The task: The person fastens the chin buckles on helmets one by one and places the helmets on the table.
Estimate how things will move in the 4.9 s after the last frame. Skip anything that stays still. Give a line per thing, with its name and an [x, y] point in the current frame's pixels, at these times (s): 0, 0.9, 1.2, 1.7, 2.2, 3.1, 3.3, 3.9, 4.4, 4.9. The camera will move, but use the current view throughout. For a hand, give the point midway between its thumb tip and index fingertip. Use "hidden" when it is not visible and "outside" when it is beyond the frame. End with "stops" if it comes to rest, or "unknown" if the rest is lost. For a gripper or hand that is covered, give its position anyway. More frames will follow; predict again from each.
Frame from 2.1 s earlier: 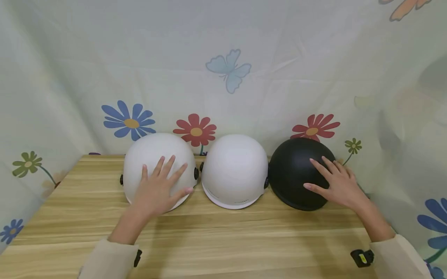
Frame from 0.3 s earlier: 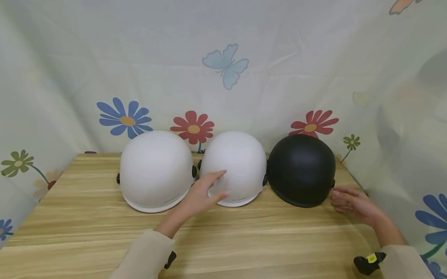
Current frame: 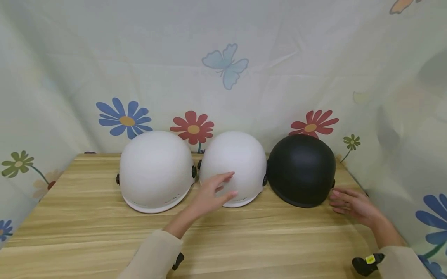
left hand: [232, 182] [262, 194] [267, 194] [274, 193] [278, 193] [280, 192] [281, 192] [282, 192] [283, 188] unknown
right hand: [326, 190] [324, 191] [324, 190] [323, 190] [323, 191] [323, 191] [323, 191] [326, 192] [329, 187] [327, 181]

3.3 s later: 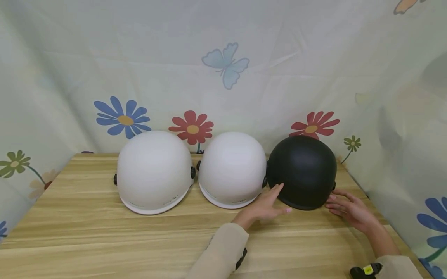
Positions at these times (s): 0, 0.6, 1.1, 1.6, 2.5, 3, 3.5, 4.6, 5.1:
black helmet: [302, 172] [302, 172] [303, 169] [304, 165] [304, 162] [308, 160] [309, 163] [301, 173] [299, 171]
right hand: [324, 193] [327, 194] [330, 189] [329, 183] [326, 176] [329, 168] [332, 161] [312, 164] [309, 164]

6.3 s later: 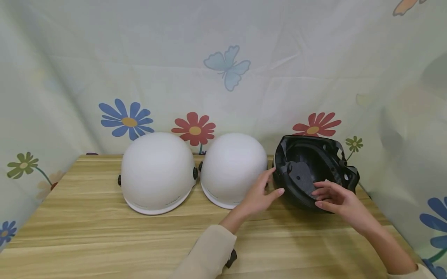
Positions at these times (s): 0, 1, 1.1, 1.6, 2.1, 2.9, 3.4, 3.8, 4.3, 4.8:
black helmet: [313, 171] [316, 177] [315, 177] [313, 178] [313, 178] [314, 180] stops
right hand: [307, 191] [306, 199] [305, 199] [304, 199] [322, 183] [345, 159] [341, 163] [343, 164] [349, 170] [354, 179]

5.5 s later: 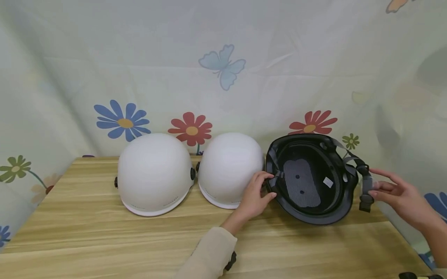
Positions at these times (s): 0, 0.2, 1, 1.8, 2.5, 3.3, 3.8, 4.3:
right hand: [360, 178] [362, 171] [332, 184] [313, 185] [289, 185] [289, 186] [311, 181] [313, 183]

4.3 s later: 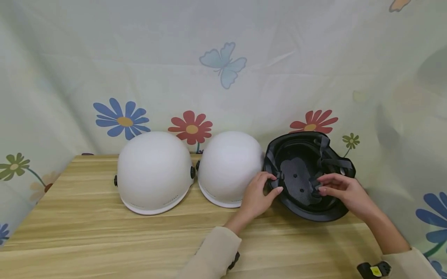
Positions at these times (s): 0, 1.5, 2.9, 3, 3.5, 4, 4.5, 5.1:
left hand: [274, 182] [274, 187] [271, 176] [271, 175] [274, 174] [277, 181] [269, 174] [270, 176]

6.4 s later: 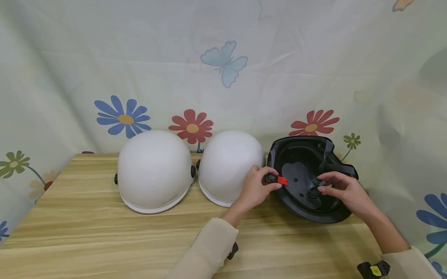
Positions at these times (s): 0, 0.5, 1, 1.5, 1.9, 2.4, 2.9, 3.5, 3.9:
left hand: [273, 179] [276, 180] [276, 177] [274, 173] [278, 172] [282, 172] [283, 174] stops
right hand: [311, 181] [310, 180] [311, 177] [310, 172] [303, 174] [300, 175] stops

